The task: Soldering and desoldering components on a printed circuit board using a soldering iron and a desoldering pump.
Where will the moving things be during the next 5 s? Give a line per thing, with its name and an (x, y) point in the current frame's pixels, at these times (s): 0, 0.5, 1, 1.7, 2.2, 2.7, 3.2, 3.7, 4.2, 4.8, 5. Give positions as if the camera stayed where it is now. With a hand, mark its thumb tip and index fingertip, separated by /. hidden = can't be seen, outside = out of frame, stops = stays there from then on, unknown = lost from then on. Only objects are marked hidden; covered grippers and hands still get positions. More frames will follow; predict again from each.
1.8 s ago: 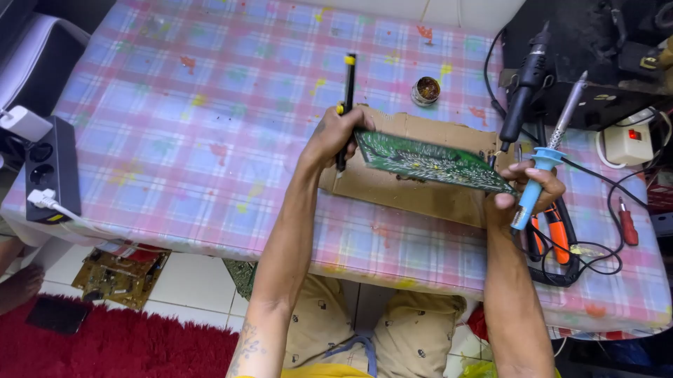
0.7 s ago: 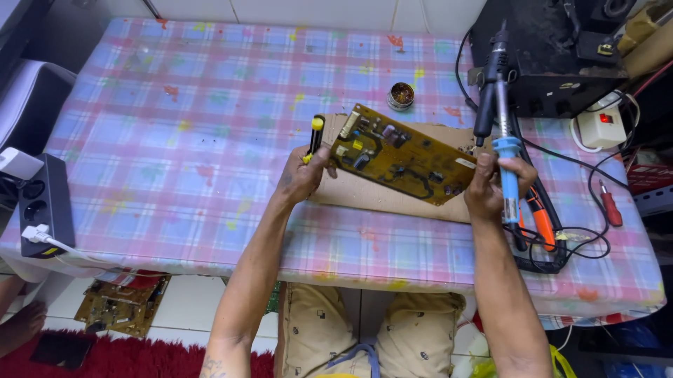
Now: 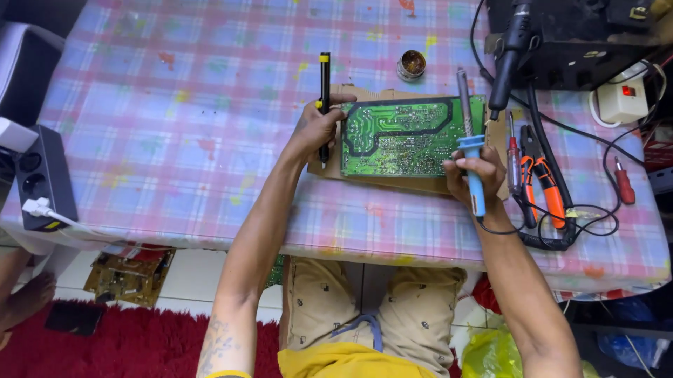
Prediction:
blue-handled soldering iron: (471, 145) (439, 153) (423, 163) (435, 155) (436, 151) (436, 158) stops
black and yellow desoldering pump: (324, 108) (332, 104) (299, 68) (335, 122) (334, 118) (334, 125) (335, 128) stops
left hand: (346, 114)/(354, 100) (346, 110)/(353, 97) (304, 75)/(307, 54) (315, 129)/(345, 136) (333, 109)/(344, 128) (319, 117)/(341, 136) (325, 121)/(345, 137) stops
right hand: (444, 164)/(460, 165) (431, 176)/(429, 160) (425, 173)/(429, 155) (439, 162)/(439, 145) (435, 159)/(441, 139) (438, 157)/(438, 146) (437, 159)/(436, 149) (438, 162)/(437, 154) (434, 167)/(432, 158) (439, 161)/(438, 153) (439, 161)/(438, 153)

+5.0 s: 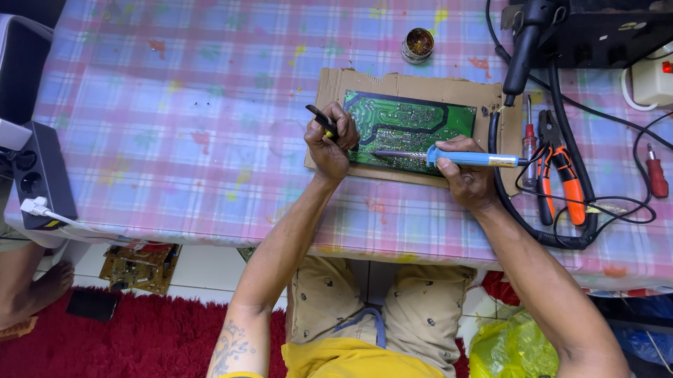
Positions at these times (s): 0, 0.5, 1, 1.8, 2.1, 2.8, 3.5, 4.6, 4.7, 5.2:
blue-handled soldering iron: (434, 156) (433, 156) (435, 148) (437, 150) (433, 153) (436, 153) (434, 156) (434, 158) (433, 158) (447, 152)
black and yellow desoldering pump: (330, 126) (330, 127) (331, 127) (329, 130) (329, 131) (328, 128) (329, 129) (339, 126) (339, 128) (365, 137)
left hand: (319, 119)/(341, 133) (319, 119)/(342, 134) (320, 119)/(343, 135) (316, 122)/(341, 136) (316, 122)/(342, 137) (314, 121)/(341, 134) (313, 122)/(340, 135) (323, 118)/(349, 131) (322, 118)/(346, 132) (359, 139)/(381, 138)
right hand: (442, 157)/(441, 148) (441, 155)/(439, 147) (439, 147)/(437, 139) (440, 147)/(438, 139) (442, 153)/(440, 143) (442, 151)/(440, 142) (440, 157)/(439, 148) (440, 159)/(439, 150) (440, 158)/(439, 149) (459, 150)/(456, 143)

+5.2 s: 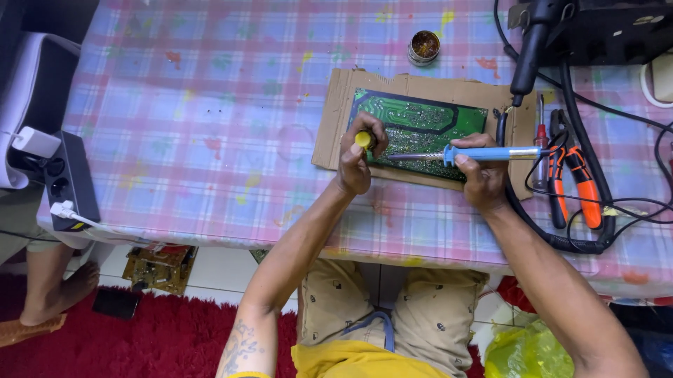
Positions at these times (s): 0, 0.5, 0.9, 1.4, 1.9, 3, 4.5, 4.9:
blue-handled soldering iron: (450, 155) (440, 154) (439, 155) (437, 155) (437, 155) (434, 162) (450, 31) (445, 115)
black and yellow desoldering pump: (365, 141) (336, 113) (335, 120) (327, 102) (329, 129) (336, 131) (314, 137) (319, 136)
left hand: (358, 143)/(381, 141) (332, 131)/(336, 99) (330, 134)/(345, 104) (341, 119)/(336, 93) (314, 142)/(341, 140) (334, 127)/(348, 147) (305, 137)/(330, 152) (305, 135)/(336, 150)
right hand: (462, 152)/(459, 146) (448, 154)/(447, 145) (446, 154)/(444, 144) (445, 155)/(442, 144) (443, 156)/(442, 145) (439, 165)/(436, 153) (452, 26)/(460, 26) (453, 107)/(452, 98)

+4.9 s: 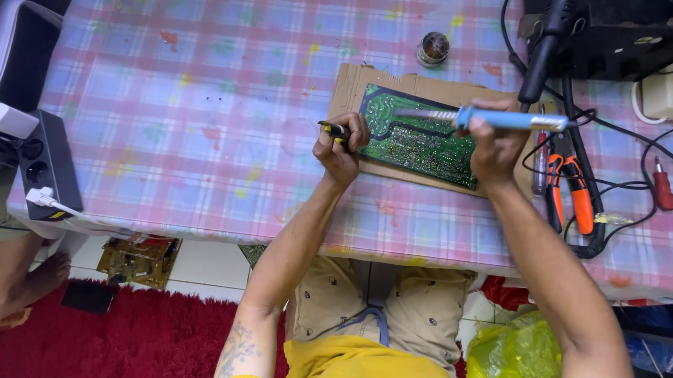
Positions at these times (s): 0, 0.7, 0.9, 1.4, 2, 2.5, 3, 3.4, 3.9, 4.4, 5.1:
blue-handled soldering iron: (465, 118) (450, 146) (447, 152) (446, 156) (449, 152) (448, 152) (462, 154) (451, 150) (447, 150) stops
black and yellow desoldering pump: (338, 131) (344, 127) (344, 126) (345, 126) (342, 127) (363, 118) (362, 147) (316, 130) (351, 123) (345, 123) (348, 117)
left hand: (326, 130)/(353, 146) (331, 127)/(358, 144) (332, 126)/(357, 144) (333, 125)/(358, 143) (329, 124)/(353, 143) (355, 114)/(371, 134) (328, 164)/(376, 156) (280, 157)/(329, 143) (327, 131)/(362, 144) (314, 125)/(357, 142) (323, 115)/(360, 138)
right hand: (475, 110)/(472, 101) (457, 141)/(455, 135) (458, 149)/(457, 143) (453, 156)/(453, 149) (458, 149)/(456, 146) (456, 149)/(456, 146) (470, 150)/(468, 148) (461, 147)/(461, 143) (456, 148)/(456, 143) (450, 157)/(450, 149) (449, 151)/(449, 145)

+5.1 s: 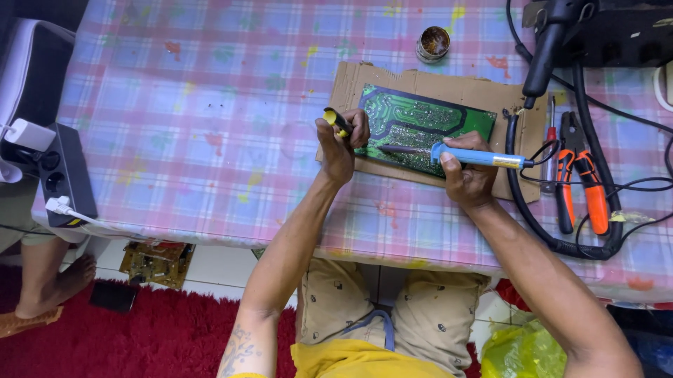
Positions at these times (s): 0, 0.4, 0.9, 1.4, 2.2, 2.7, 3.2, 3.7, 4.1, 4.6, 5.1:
blue-handled soldering iron: (439, 153) (440, 153) (425, 170) (430, 162) (435, 160) (432, 166) (430, 169) (429, 169) (429, 170) (450, 143) (446, 139)
right hand: (446, 153)/(445, 146) (448, 152)/(448, 145) (430, 175)/(429, 166) (438, 164)/(440, 156) (441, 162)/(441, 152) (438, 171)/(435, 161) (437, 174)/(433, 166) (436, 174)/(434, 167) (436, 176)/(434, 168) (460, 144)/(458, 136) (460, 129)/(456, 136)

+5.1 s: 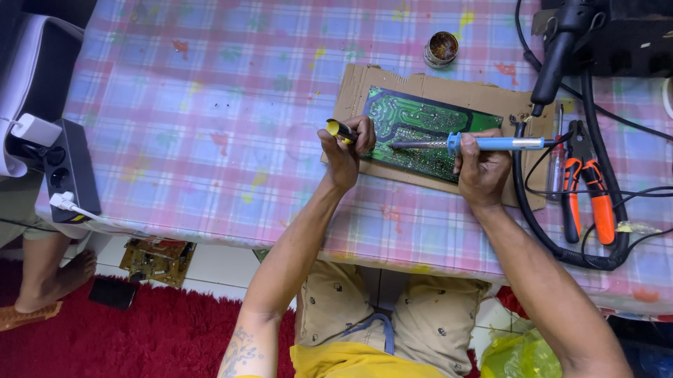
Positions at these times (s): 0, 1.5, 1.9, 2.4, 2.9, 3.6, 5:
blue-handled soldering iron: (454, 144) (449, 155) (451, 155) (449, 156) (457, 152) (448, 154) (438, 160)
black and yellow desoldering pump: (342, 131) (348, 123) (371, 108) (375, 109) (340, 102) (353, 106) (336, 98)
left hand: (312, 133)/(360, 150) (331, 119)/(361, 142) (365, 99)/(382, 108) (365, 102)/(388, 108) (319, 101)/(355, 97) (338, 102)/(369, 116) (317, 87)/(351, 106)
right hand: (469, 134)/(465, 141) (463, 150)/(463, 149) (463, 151)/(463, 150) (461, 152)/(463, 152) (471, 146)/(468, 146) (463, 151)/(463, 148) (445, 159)/(448, 154)

